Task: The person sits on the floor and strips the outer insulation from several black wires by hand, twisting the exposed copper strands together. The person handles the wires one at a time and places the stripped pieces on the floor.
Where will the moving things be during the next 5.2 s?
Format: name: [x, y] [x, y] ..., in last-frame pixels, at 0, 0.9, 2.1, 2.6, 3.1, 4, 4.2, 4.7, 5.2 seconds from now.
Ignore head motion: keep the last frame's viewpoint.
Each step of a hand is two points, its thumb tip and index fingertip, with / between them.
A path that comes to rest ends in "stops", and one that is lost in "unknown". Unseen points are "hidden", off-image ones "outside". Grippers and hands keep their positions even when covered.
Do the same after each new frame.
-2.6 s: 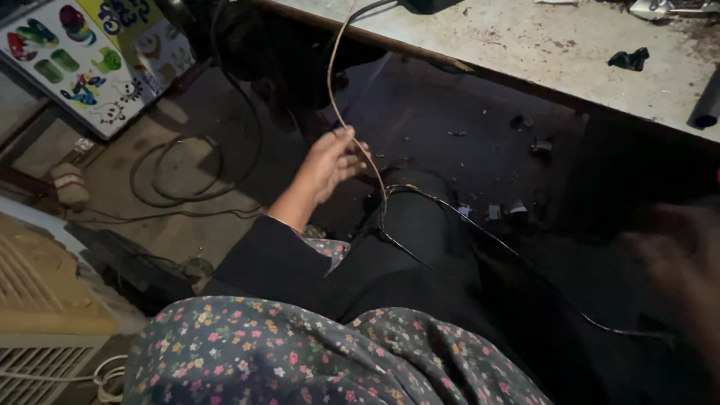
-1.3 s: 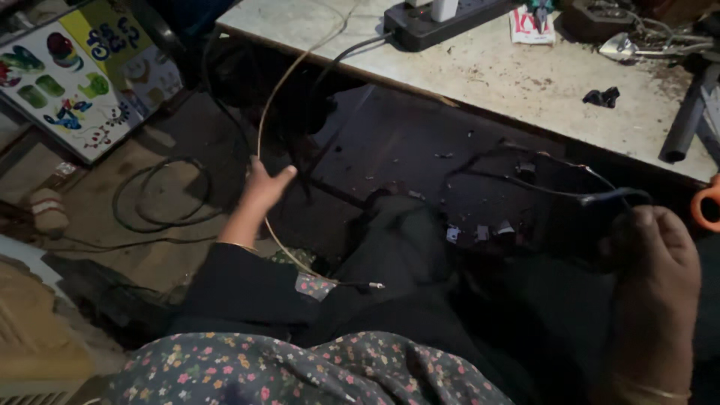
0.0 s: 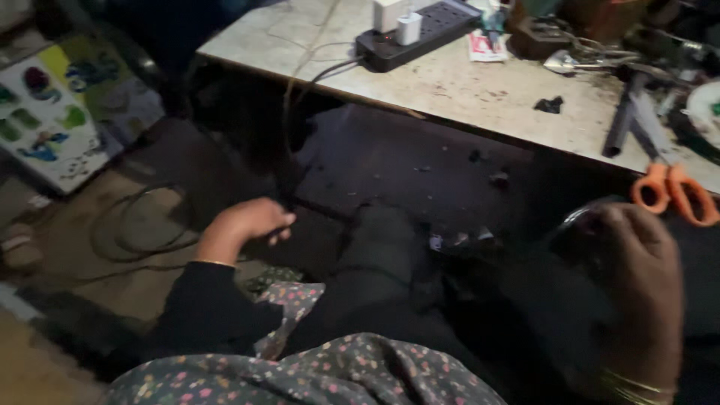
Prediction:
black wire with exposed copper strands: [579, 216] [480, 267] [470, 248] [428, 298] [559, 240] [463, 287] [452, 287] [455, 285] [449, 291]
tan charging cable: [290, 90] [327, 36] stops
left hand: [300, 218]/[290, 236] [364, 256]/[389, 255] [400, 232]/[412, 228] [404, 301]/[408, 288] [282, 172]/[283, 169] [442, 314]/[452, 287] [444, 302]/[449, 290] [442, 301]/[450, 277] [433, 281]/[443, 281]
right hand: [611, 208]/[593, 213] [524, 282]/[520, 289] [564, 260]/[546, 271] unknown

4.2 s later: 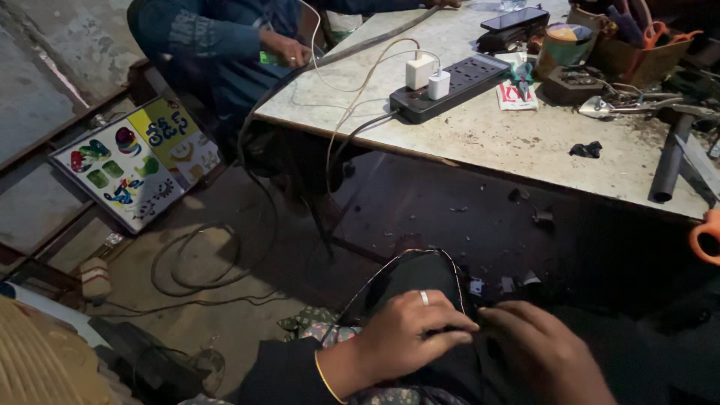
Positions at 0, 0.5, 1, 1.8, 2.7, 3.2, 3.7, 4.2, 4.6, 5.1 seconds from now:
black wire with exposed copper strands: [477, 326] [480, 324] [475, 330] [480, 318] [532, 346] [468, 335] [454, 307] [492, 286] [499, 290] [503, 286]
left hand: [468, 342]/[473, 330] [466, 341]/[474, 316] [457, 320]/[467, 319] [471, 306]/[489, 302] [477, 308]/[536, 302] [466, 298]/[502, 271] [433, 237]/[439, 202] [472, 288]/[465, 270] [465, 282]/[453, 312] [495, 322]/[469, 262]
right hand: [502, 345]/[488, 312] [489, 342]/[480, 331] [489, 337]/[484, 317] [480, 329]/[490, 277] [519, 341]/[555, 255] [437, 386]/[475, 286] [465, 335]/[462, 303] [523, 307]/[515, 285] [538, 303]/[541, 287] [539, 300]/[538, 280]

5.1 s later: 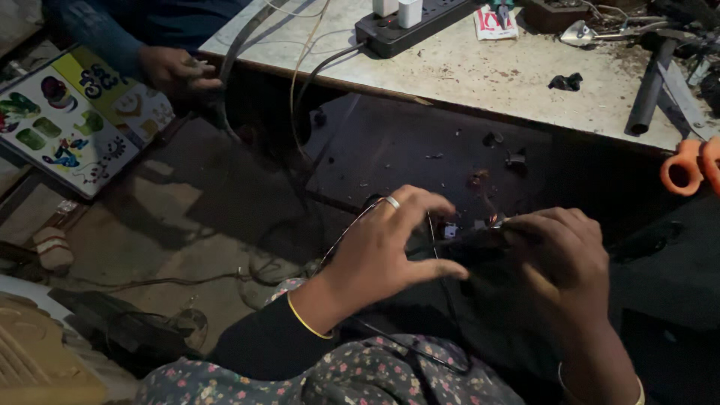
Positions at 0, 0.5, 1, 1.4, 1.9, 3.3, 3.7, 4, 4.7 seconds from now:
black wire with exposed copper strands: [478, 233] [468, 243] [447, 228] [465, 236] [536, 203] [467, 215] [461, 226] [463, 229] [459, 234]
left hand: [467, 271]/[441, 210] [430, 220]/[437, 243] [429, 209]/[427, 214] [465, 258]/[451, 202] [439, 228]/[434, 202] [430, 225]/[424, 208] [421, 226]/[428, 243] [431, 235]/[435, 234] [423, 226]/[430, 247]
right hand: [514, 245]/[514, 225] [502, 253]/[503, 257] [472, 253]/[460, 236] [490, 242]/[491, 196] [680, 217]/outside [514, 235]/[523, 211] [506, 248]/[525, 219] [507, 241]/[518, 216] [510, 251]/[522, 220]

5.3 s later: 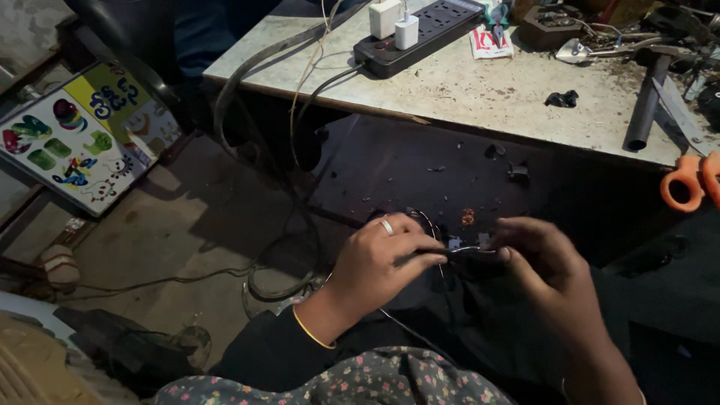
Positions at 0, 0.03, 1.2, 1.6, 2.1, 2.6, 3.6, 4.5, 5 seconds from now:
black wire with exposed copper strands: [467, 250] [467, 250] [466, 305] [447, 260] [472, 265] [450, 259] [462, 268] [514, 236] [582, 316]
left hand: [447, 260]/[442, 244] [445, 259]/[441, 246] [468, 294]/[461, 309] [432, 243]/[447, 253] [452, 271]/[457, 268] [445, 272]/[442, 256] [441, 265]/[445, 287] [430, 239]/[447, 209] [431, 314]/[414, 335]
right hand: [508, 258]/[505, 230] [506, 259]/[501, 232] [478, 255]/[482, 238] [460, 278]/[460, 267] [464, 318]/[459, 292] [462, 290]/[456, 252] [488, 272]/[484, 249] [599, 246]/[604, 231] outside

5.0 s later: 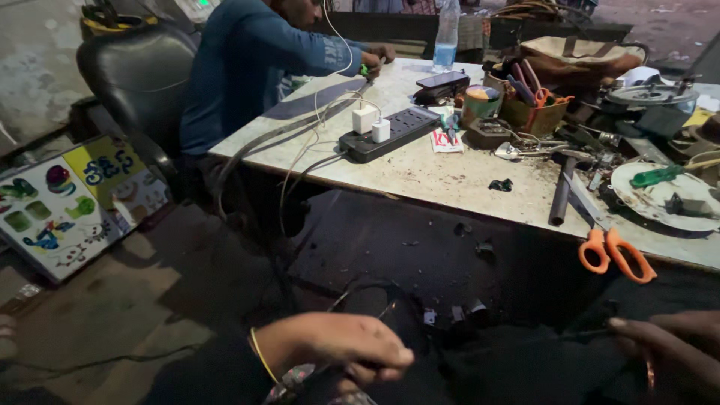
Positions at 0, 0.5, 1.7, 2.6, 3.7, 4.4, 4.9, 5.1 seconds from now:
black wire with exposed copper strands: [506, 343] [506, 315] [540, 306] [457, 304] [446, 311] [439, 312] [438, 301] [432, 305]
left hand: [392, 347]/[380, 369] [303, 331]/[335, 308] [351, 309]/[361, 293] [409, 306]/[408, 287] [408, 315]/[410, 323] [413, 326]/[412, 299] [397, 308]/[398, 310] [396, 300]/[400, 321]
right hand: [607, 309]/[610, 289] [647, 298]/[643, 297] [698, 287]/[702, 274] [501, 294]/[501, 289] [483, 310]/[480, 301] [469, 309]/[467, 307] [472, 308]/[471, 299] [472, 313]/[465, 291]

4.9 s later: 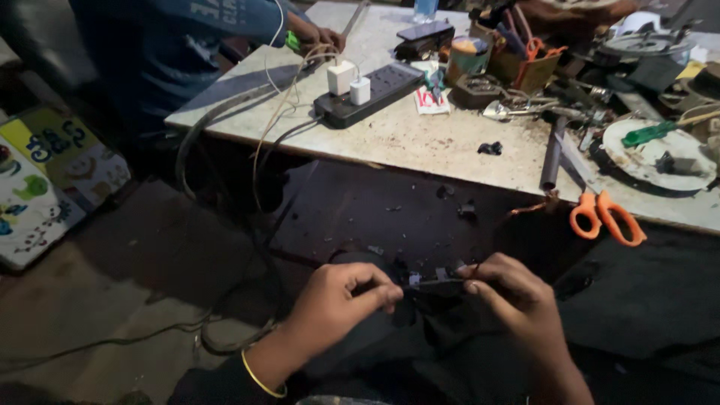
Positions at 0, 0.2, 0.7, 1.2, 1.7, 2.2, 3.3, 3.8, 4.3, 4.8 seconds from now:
black wire with exposed copper strands: [433, 282] [427, 286] [429, 274] [420, 273] [428, 272] [420, 275] [423, 277] [427, 283] [422, 275] [420, 265]
left hand: [390, 293]/[390, 293] [387, 283]/[392, 304] [396, 290]/[388, 261] [384, 276]/[380, 274] [395, 282]/[393, 288] [389, 283]/[383, 268] [397, 294]/[390, 256] [389, 294]/[390, 298] [394, 278]/[402, 285] [385, 280]/[379, 270]
right hand: [469, 287]/[467, 278] [469, 292]/[462, 270] [462, 285]/[454, 271] [459, 290]/[451, 271] [465, 282]/[456, 268] [453, 292]/[443, 273] [453, 293]/[453, 252] [449, 294]/[475, 229] [450, 287]/[476, 223] [458, 275]/[481, 218]

